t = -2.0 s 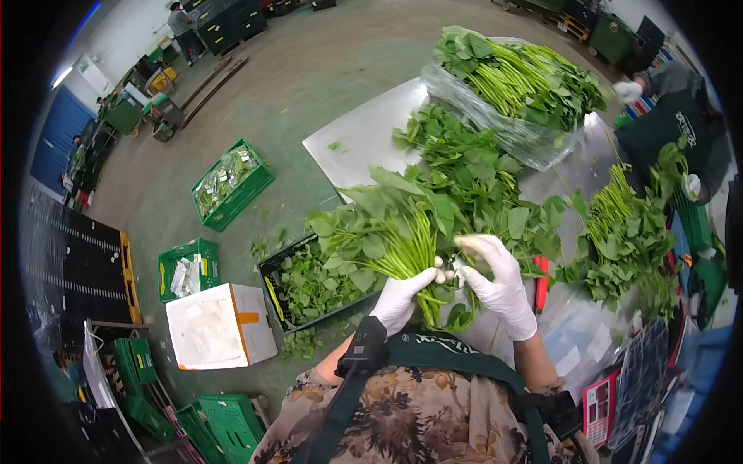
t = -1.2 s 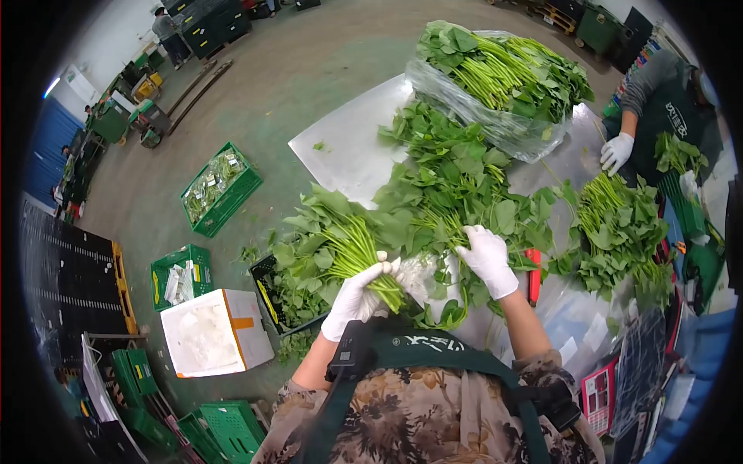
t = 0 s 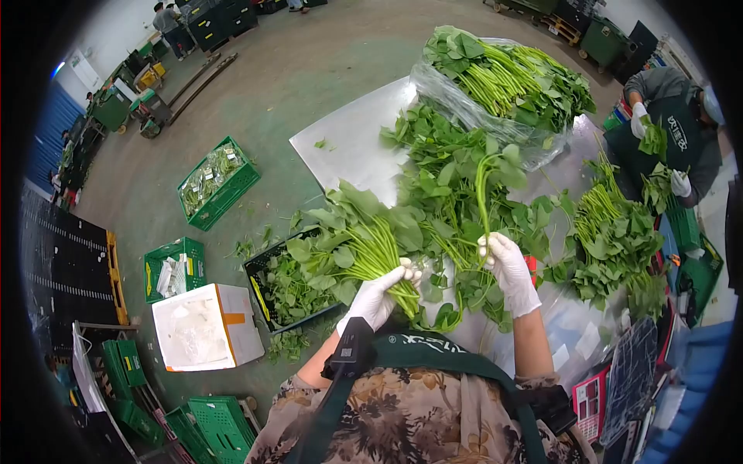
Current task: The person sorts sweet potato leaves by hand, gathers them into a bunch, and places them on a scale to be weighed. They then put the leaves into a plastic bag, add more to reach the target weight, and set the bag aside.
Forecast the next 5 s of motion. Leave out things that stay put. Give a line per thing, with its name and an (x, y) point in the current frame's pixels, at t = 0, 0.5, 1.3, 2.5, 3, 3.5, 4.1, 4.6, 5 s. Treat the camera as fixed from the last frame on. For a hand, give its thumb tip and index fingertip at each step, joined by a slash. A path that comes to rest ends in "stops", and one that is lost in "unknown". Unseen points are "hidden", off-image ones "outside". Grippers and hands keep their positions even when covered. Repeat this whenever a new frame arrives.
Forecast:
bunch of sweet potato leaves: (367, 244) (381, 232) (353, 228) (370, 231) (373, 236) (371, 233) (378, 230) (371, 235) (358, 250)
left hand: (401, 269)/(407, 262) (421, 257)/(427, 249) (391, 245)/(398, 239) (405, 251)/(412, 247) (410, 258)/(418, 253) (410, 252)/(418, 250) (421, 262)/(431, 258) (413, 261)/(420, 259) (388, 264)/(394, 262)
right hand: (491, 237)/(482, 241) (446, 276)/(449, 273) (500, 239)/(486, 235) (448, 288)/(444, 275) (451, 305)/(459, 300) (445, 282)/(446, 266) (444, 276)/(431, 280) (437, 291)/(435, 285) (452, 246)/(460, 240)

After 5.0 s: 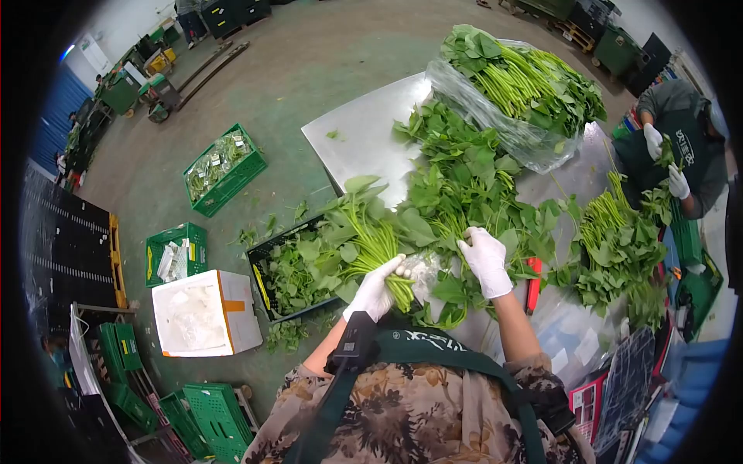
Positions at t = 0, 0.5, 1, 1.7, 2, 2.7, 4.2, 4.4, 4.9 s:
bunch of sweet potato leaves: (367, 241) (376, 238) (399, 226) (381, 229) (365, 215) (375, 223) (388, 223) (388, 221) (362, 230)
left hand: (397, 257)/(403, 256) (408, 261)/(420, 261) (438, 255)/(442, 251) (416, 242)/(421, 241) (394, 227)/(399, 224) (416, 244)/(421, 240) (421, 247)/(428, 244) (416, 244)/(424, 241) (387, 242)/(398, 232)
right hand: (460, 243)/(468, 237) (483, 232)/(478, 230) (449, 257)/(452, 251) (486, 266)/(481, 266) (543, 265)/(538, 262) (460, 270)/(460, 270) (471, 273)/(470, 269) (484, 272)/(481, 269) (458, 259)/(471, 256)

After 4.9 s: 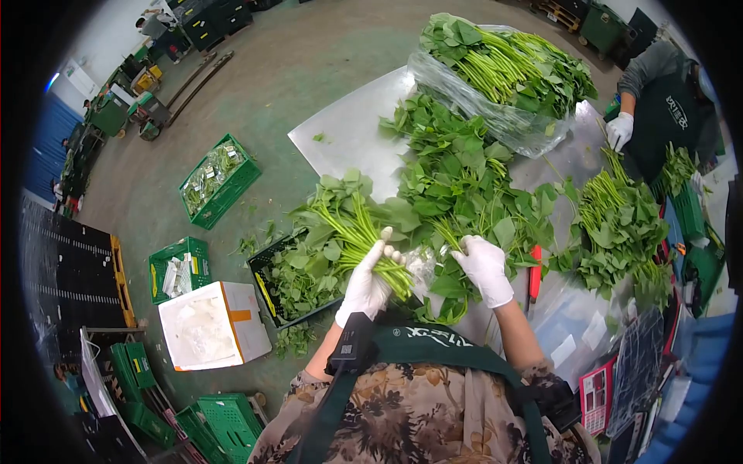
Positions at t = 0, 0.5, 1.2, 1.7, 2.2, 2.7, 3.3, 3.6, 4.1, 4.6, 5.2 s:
bunch of sweet potato leaves: (352, 232) (342, 225) (390, 218) (367, 215) (373, 208) (381, 224) (397, 221) (428, 236) (439, 230) (385, 211) (352, 228)
left hand: (377, 242)/(389, 231) (375, 238)/(381, 234) (426, 251)/(433, 243) (397, 235)/(403, 230) (407, 237)/(415, 232) (425, 251)/(432, 246) (426, 271)/(434, 273) (438, 291)/(445, 292) (440, 290)/(449, 294) (386, 254)/(395, 256) (377, 243)/(383, 241)
right hand: (454, 253)/(467, 248) (496, 232)/(489, 231) (452, 274)/(447, 271) (510, 244)/(500, 258) (460, 278)/(464, 251) (456, 261)/(453, 257) (472, 246)/(474, 226) (494, 209)/(496, 199) (501, 205)/(503, 200) (506, 190)/(503, 186) (499, 227)/(492, 231)

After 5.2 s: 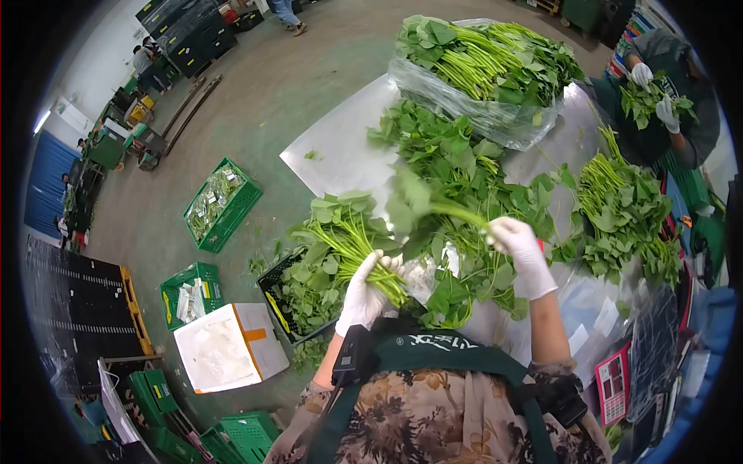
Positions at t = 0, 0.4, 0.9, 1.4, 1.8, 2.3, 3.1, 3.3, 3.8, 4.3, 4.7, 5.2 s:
bunch of sweet potato leaves: (346, 244) (354, 236) (378, 232) (374, 238) (371, 241) (367, 234) (369, 233) (371, 233) (365, 228) (375, 230) (383, 227) (393, 233)
left hand: (372, 256)/(378, 253) (388, 252)/(394, 248) (416, 255)/(426, 241) (406, 251)/(423, 249) (391, 244)/(409, 240) (399, 250)/(414, 244) (414, 259)/(421, 249) (417, 265)/(423, 252) (378, 258)/(390, 253) (385, 272)/(405, 262) (397, 262)/(414, 246) (421, 279)/(430, 269)
right hand: (493, 227)/(486, 231) (499, 235)/(488, 239) (452, 274)/(444, 280) (440, 272)/(444, 258) (481, 267)/(474, 264) (446, 275)/(447, 265) (432, 278)/(438, 273) (433, 281)/(437, 274) (456, 265)/(455, 249) (474, 236)/(477, 226) (480, 266)/(461, 270) (434, 271)/(427, 272)

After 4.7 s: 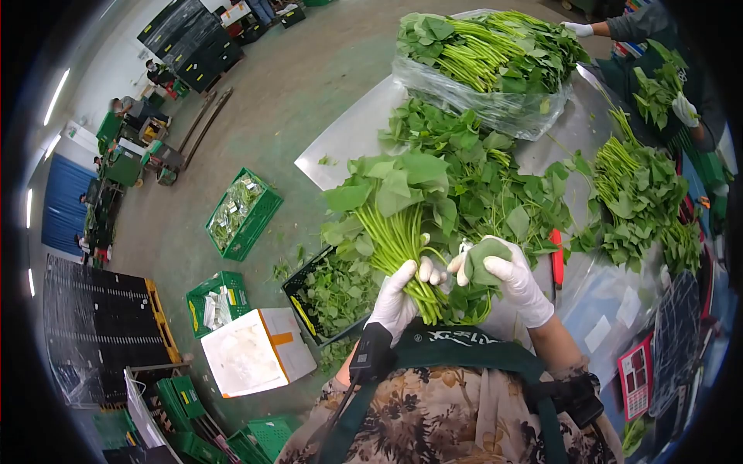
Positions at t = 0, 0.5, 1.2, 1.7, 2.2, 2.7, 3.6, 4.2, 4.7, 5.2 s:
bunch of sweet potato leaves: (392, 226) (403, 232) (403, 234) (388, 231) (378, 249) (364, 245) (398, 225) stops
left hand: (408, 260)/(425, 243) (432, 276)/(441, 266) (427, 276)/(438, 270) (414, 264)/(425, 244) (406, 264)/(412, 258) (385, 260)/(398, 248) (418, 244)/(432, 233) (417, 249)/(428, 239) (418, 248)/(425, 244) (417, 252)/(423, 251)
right hand: (488, 260)/(471, 265) (445, 268)/(439, 269) (445, 261)/(443, 252) (449, 276)/(455, 271) (476, 246)/(483, 239) (516, 216)/(513, 214) (490, 256)/(487, 251) (466, 263)/(467, 259) (467, 271)/(458, 255) (464, 278)/(462, 265)

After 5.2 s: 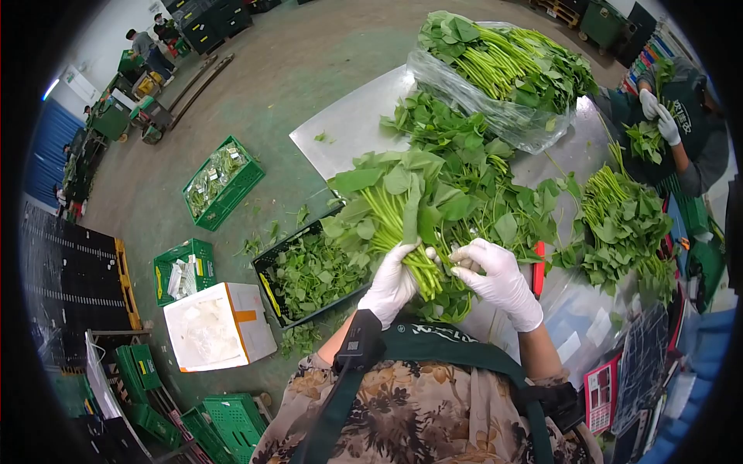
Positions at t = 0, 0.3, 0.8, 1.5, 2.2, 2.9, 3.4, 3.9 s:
bunch of sweet potato leaves: (392, 215) (391, 214) (398, 214) (381, 211) (368, 218) (392, 222) (377, 221) (354, 229)
left hand: (412, 241)/(418, 241) (407, 235)/(418, 234) (413, 239)/(429, 234) (403, 237)/(420, 228) (409, 242)/(412, 234) (429, 256)/(429, 240) (397, 238)/(408, 232) (380, 243)/(390, 237)
right hand: (458, 273)/(458, 259) (460, 277)/(463, 272) (456, 253)/(456, 242) (468, 272)/(466, 270) (511, 230)/(505, 224) (440, 264)/(440, 238) (441, 269)/(436, 252) (445, 231)/(457, 226)

